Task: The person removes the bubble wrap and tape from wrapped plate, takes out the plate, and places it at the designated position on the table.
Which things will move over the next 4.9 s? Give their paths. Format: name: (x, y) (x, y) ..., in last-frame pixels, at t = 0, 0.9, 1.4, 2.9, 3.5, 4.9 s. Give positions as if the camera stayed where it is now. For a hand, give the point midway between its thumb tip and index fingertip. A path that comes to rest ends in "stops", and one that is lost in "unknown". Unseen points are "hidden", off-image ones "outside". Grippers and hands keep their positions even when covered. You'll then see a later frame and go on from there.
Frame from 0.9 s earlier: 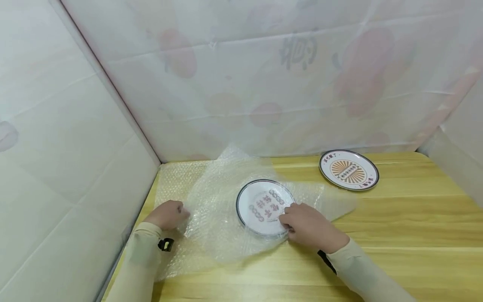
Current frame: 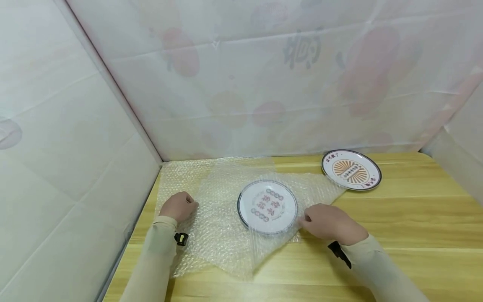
clear bubble wrap sheet: (249, 218) (248, 220) (246, 221) (265, 228) stops
left hand: (198, 209) (202, 204) (223, 208) (203, 196) (203, 200) (202, 204)
right hand: (314, 226) (282, 225) (261, 255) unknown

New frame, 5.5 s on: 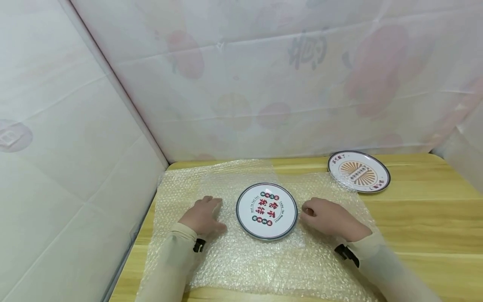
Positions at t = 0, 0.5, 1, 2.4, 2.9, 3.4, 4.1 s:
white plate with red characters and colored circles: (266, 211) (266, 211) (270, 211) hidden hidden (411, 224) (411, 224)
left hand: (230, 217) (233, 220) (233, 220) (234, 219) (234, 219) (227, 215) (201, 213)
right hand: (312, 220) (303, 219) (305, 205) unknown

